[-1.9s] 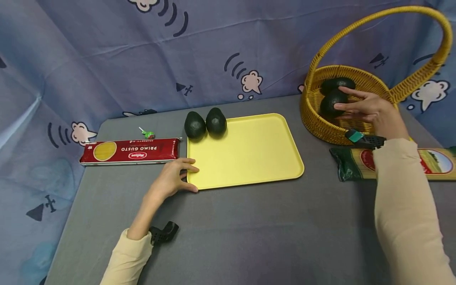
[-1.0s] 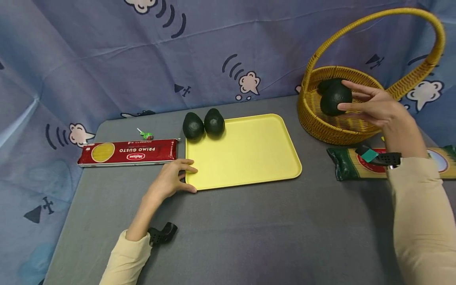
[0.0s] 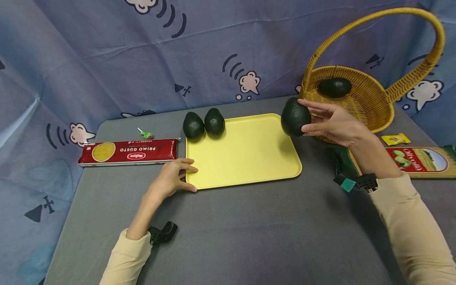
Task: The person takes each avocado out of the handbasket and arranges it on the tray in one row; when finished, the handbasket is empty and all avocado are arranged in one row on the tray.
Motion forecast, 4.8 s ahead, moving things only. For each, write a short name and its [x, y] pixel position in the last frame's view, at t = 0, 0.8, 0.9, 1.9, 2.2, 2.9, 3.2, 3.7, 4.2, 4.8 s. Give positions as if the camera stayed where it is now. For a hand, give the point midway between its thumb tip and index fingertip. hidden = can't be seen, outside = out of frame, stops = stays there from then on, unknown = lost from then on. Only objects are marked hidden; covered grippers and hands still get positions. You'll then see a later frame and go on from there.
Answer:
dark green avocado: [295, 117] [263, 126] [260, 125] [246, 118] [242, 119] [235, 120] stops
right hand: [307, 115] [274, 124] [271, 123] [255, 115] [252, 115] [246, 116] [248, 116] [255, 114] [286, 113] [359, 80]

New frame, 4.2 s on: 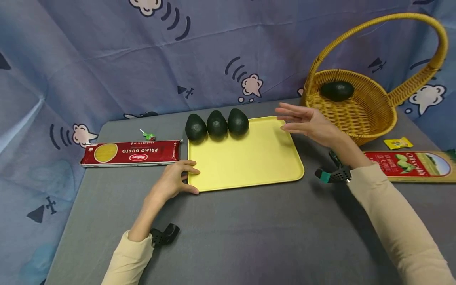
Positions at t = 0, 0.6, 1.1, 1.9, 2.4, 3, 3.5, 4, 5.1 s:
dark green avocado: [337, 91] [337, 91] [337, 91] [337, 91] [318, 98] [328, 98] [334, 100] [347, 94] [281, 122]
right hand: [289, 115] [362, 83] [361, 82] [347, 87] [326, 91] [337, 92] [345, 92] [360, 91] [293, 119]

